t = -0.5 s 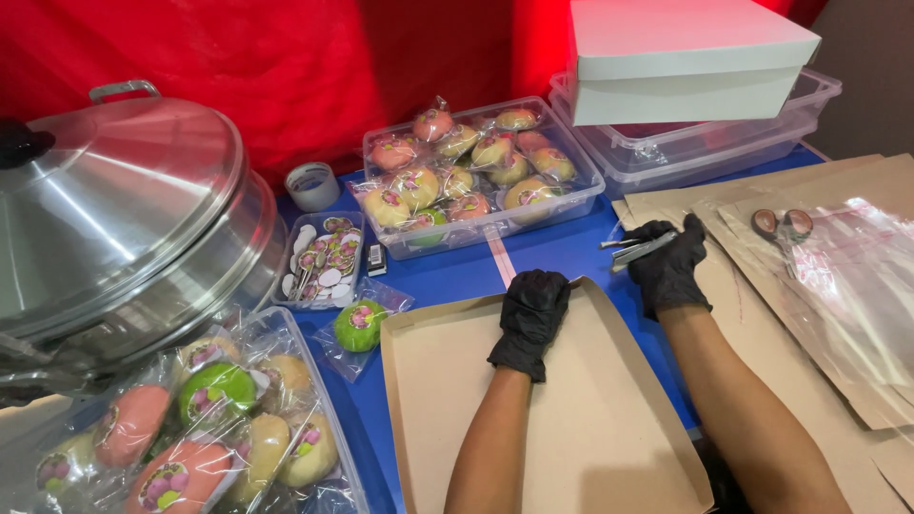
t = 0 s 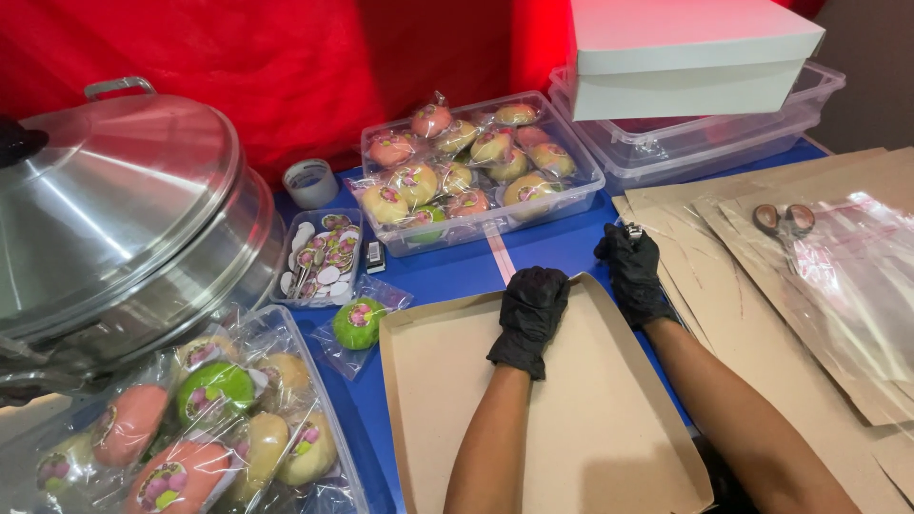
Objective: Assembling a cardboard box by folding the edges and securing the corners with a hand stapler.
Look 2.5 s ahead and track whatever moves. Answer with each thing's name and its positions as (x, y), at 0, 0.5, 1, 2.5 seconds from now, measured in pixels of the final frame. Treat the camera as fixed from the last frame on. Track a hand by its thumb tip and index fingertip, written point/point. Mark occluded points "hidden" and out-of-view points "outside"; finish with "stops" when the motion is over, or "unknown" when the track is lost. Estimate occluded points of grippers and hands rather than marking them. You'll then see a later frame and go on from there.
metal hand stapler: (628, 236) (605, 251) (597, 255) (586, 253)
left hand: (565, 283)/(558, 284) (564, 285)/(557, 286) (564, 286)/(558, 285) (589, 288)/(572, 272)
right hand: (610, 222)/(608, 237) (613, 210)/(594, 226) (568, 240)/(575, 247) (556, 262)/(566, 261)

